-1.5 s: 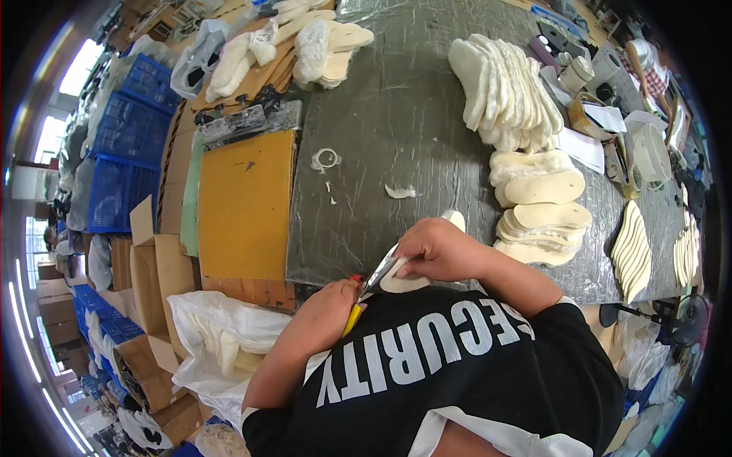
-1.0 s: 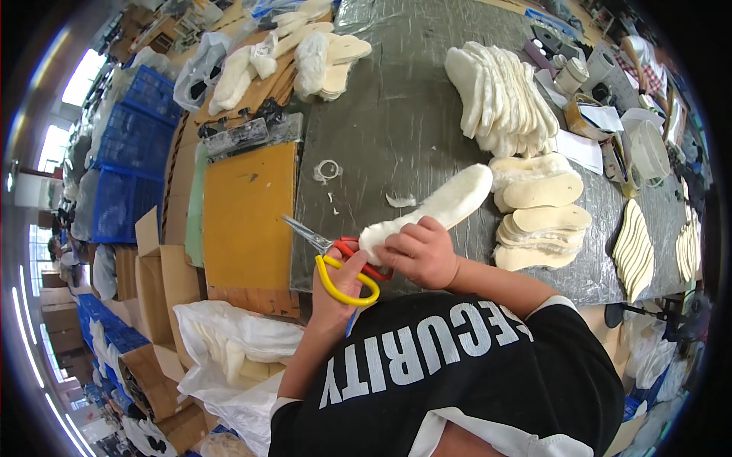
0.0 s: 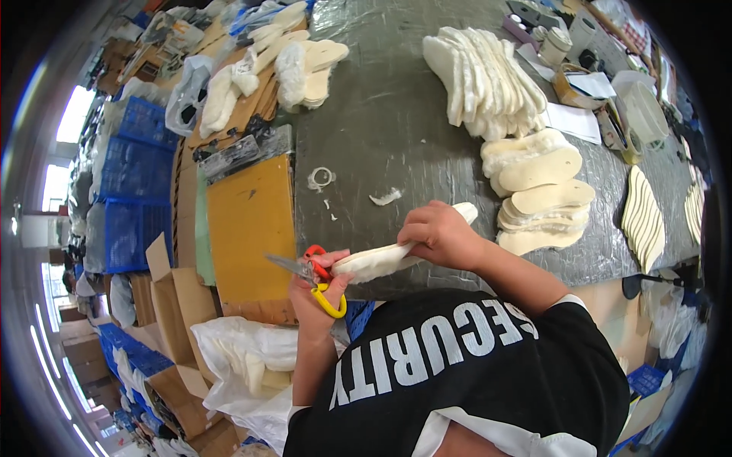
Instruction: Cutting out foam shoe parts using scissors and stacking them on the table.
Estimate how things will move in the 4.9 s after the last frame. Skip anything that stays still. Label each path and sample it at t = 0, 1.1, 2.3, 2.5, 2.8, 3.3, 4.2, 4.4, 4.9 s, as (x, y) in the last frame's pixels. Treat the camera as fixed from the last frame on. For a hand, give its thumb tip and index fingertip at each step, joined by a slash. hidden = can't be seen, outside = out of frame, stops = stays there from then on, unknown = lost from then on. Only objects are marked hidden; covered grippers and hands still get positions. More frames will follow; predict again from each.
red and yellow scissors: (308, 273) (337, 255) (330, 254) (347, 238) (345, 245) (344, 255) (291, 270) (277, 282) (346, 284)
cream fleece-lined insole: (403, 249) (553, 192) stops
cream fleece-lined insole: (291, 74) (291, 74) (382, 164) (382, 166) (374, 163) (405, 180) (353, 260) (360, 246) (377, 239)
small bunch of cream insoles: (320, 66) (320, 66) (388, 121) (388, 116) (377, 168) stops
left hand: (350, 272)/(334, 269) (355, 256)/(356, 260) (350, 252)/(353, 254) (368, 241)/(368, 242) (365, 244)/(368, 242) (371, 264)/(367, 255) (343, 280)/(328, 267) (320, 282)/(309, 271) (364, 299)/(341, 279)
right hand: (409, 255)/(405, 244) (400, 165)/(395, 152) (407, 163)/(425, 141) (397, 161)/(413, 134) (387, 169)/(381, 159) (391, 167)/(384, 174) (367, 268)/(350, 250) (363, 243)/(353, 235) (372, 211)/(365, 207)

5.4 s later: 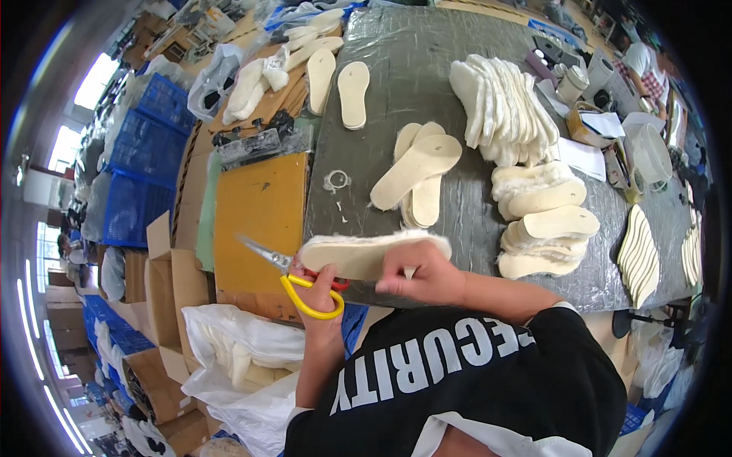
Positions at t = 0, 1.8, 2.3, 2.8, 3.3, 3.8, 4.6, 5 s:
red and yellow scissors: (287, 266) (384, 270) (365, 252) (343, 182) (348, 240) (377, 251) (376, 253) (377, 259)
cream fleece-lined insole: (373, 255) (443, 194) (483, 178) (415, 214) (460, 206) (456, 202) (453, 209) (452, 211)
left hand: (333, 268)/(317, 245) (388, 292)/(369, 270) (394, 273)/(389, 273) (386, 210)/(369, 202) (358, 256)/(341, 232) (361, 264)/(351, 238) (353, 256)/(347, 242) (357, 265)/(351, 253)
right hand: (381, 295)/(381, 280) (429, 230)/(420, 192) (415, 234)/(412, 201) (440, 171)/(406, 168) (452, 214)/(445, 209) (438, 220)/(433, 209) (433, 236)/(420, 207) (435, 240)/(422, 212)

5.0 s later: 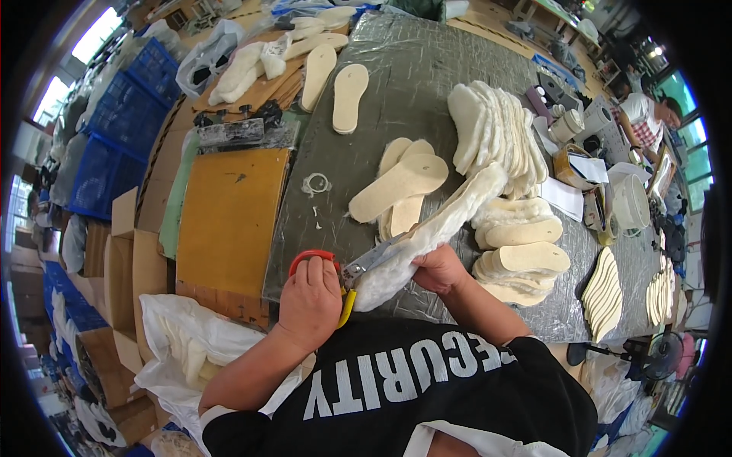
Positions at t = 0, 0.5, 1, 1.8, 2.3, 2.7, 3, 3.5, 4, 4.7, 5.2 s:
red and yellow scissors: (350, 274) (350, 279) (349, 280) (349, 281) (351, 282) (354, 294) (355, 295) (355, 295) (355, 294) (354, 292) (353, 288)
cream fleece-lined insole: (432, 235) (431, 238) (433, 241) (431, 249) (448, 249) (454, 288) (454, 288) (452, 284) (451, 283) (445, 277) (439, 266)
left hand: (329, 278)/(324, 265) (329, 279)/(325, 264) (330, 282)/(324, 263) (330, 280)/(326, 260) (330, 288)/(326, 263) (330, 287)/(324, 262) (332, 287)/(328, 266) (334, 286)/(332, 268) stops
right hand: (411, 262)/(401, 231) (405, 272)/(399, 241) (402, 276)/(394, 253) (395, 281)/(389, 263) (403, 278)/(393, 259) (412, 291)/(413, 280) (416, 298)/(412, 284) (409, 294)/(406, 286) (398, 293)/(402, 287) (388, 289)/(388, 285) (409, 284)/(400, 263)

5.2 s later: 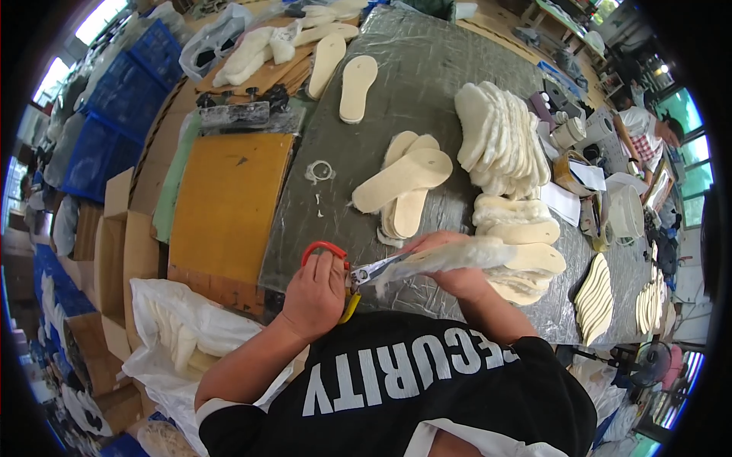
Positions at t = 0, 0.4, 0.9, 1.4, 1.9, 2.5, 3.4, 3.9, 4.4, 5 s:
red and yellow scissors: (357, 278) (358, 279) (361, 276) (364, 269) (364, 269) (355, 263) (326, 238) (308, 215) (346, 294) (360, 277)
cream fleece-lined insole: (446, 258) (439, 264) (439, 265) (433, 260) (429, 261) (422, 254) (395, 255) (400, 275) (416, 254) (424, 250)
left hand: (339, 278)/(338, 262) (338, 269)/(335, 256) (340, 269)/(338, 254) (345, 264)/(340, 246) (344, 266)/(340, 254) (333, 266)/(334, 243) (371, 272)/(361, 251) (345, 235)/(336, 229) (332, 305)/(327, 281) (348, 292)/(339, 269)
right hand: (415, 276)/(407, 253) (410, 279)/(412, 266) (404, 284)/(405, 265) (394, 282)/(390, 272) (390, 278)/(388, 260) (416, 265)/(416, 247) (400, 306)/(398, 306) (406, 271)/(403, 251) (430, 262)/(444, 246) (419, 259)/(432, 238)

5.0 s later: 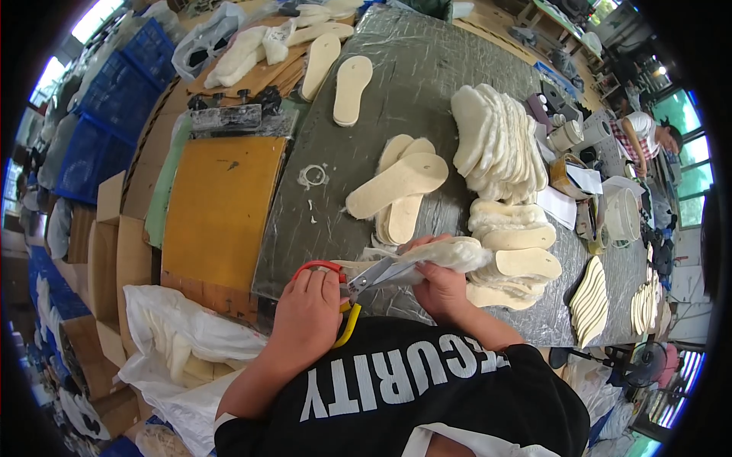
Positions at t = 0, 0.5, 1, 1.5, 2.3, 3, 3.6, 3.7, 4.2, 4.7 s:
red and yellow scissors: (355, 287) (366, 281) (371, 275) (373, 270) (375, 270) stops
cream fleece-lined insole: (420, 259) (421, 261) (422, 259) (423, 257) (433, 259) (440, 269) (439, 269) (437, 269) (434, 271) (432, 271)
left hand: (342, 302)/(333, 278) (339, 280)/(336, 262) (343, 274)/(338, 257) (347, 270)/(343, 252) (350, 278)/(347, 254) (358, 268)/(354, 253) (358, 266)/(356, 252) (357, 266)/(353, 254) (358, 268)/(353, 260) (355, 272)/(352, 261)
right hand: (415, 269)/(429, 247) (424, 274)/(424, 254) (420, 272)/(418, 244) (414, 267)/(409, 240) (422, 270)/(432, 248) (421, 275)/(439, 262) (420, 274)/(434, 263) (421, 275)/(435, 264) (413, 282)/(429, 266) (409, 283)/(424, 264)

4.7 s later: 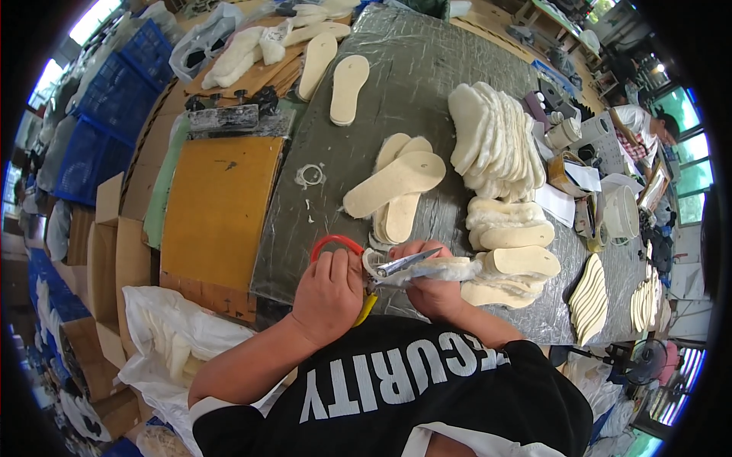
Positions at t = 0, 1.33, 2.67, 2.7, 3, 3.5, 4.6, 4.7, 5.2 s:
red and yellow scissors: (375, 273) (373, 273) (288, 206) (290, 205) (313, 205) (295, 231) (308, 238) stops
cream fleece-lined insole: (429, 270) (425, 266) (347, 220) (350, 221) (376, 221) (424, 227) (409, 226) (407, 226) (507, 252)
left hand: (352, 271)/(349, 260) (352, 274)/(348, 265) (331, 217)/(320, 201) (333, 217)/(322, 200) (342, 217)/(344, 219) (304, 251)/(289, 246) (389, 236)/(395, 227) (390, 237)/(395, 228) (498, 249)/(508, 226)
right hand: (406, 282)/(421, 263) (409, 273)/(409, 257) (405, 252)/(391, 227) (411, 243)/(396, 222) (390, 224)/(372, 220) (421, 234)/(398, 225) (452, 277)/(466, 262) (503, 281)/(508, 265) (514, 307)/(517, 300)

